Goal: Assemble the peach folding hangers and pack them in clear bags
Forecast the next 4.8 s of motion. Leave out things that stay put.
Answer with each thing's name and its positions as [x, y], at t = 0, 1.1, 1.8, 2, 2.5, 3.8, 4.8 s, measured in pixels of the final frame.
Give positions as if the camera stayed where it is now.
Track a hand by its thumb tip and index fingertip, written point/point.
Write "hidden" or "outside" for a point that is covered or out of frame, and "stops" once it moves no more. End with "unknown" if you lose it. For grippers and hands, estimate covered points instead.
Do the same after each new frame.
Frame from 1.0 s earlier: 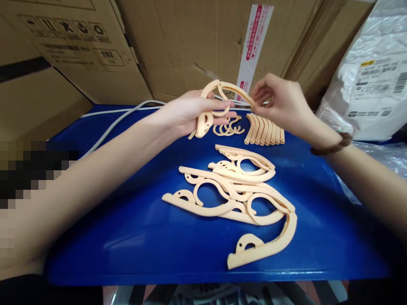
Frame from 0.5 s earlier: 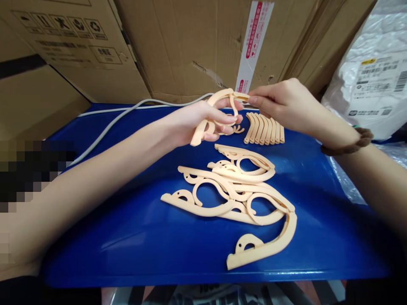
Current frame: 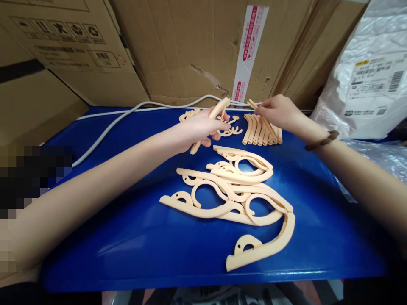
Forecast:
peach folding hanger body: [211, 119] [217, 124] [242, 118] [242, 118] [245, 117] [257, 91] [254, 101]
small peach hanger hook: hidden hidden hidden hidden hidden [219, 110] [229, 118]
left hand: [229, 129]/[228, 120] [237, 134]/[232, 126] [251, 126]/[254, 123] [252, 128]/[255, 124] [252, 125]/[254, 123] [231, 74]/[220, 99] [238, 87]/[218, 109]

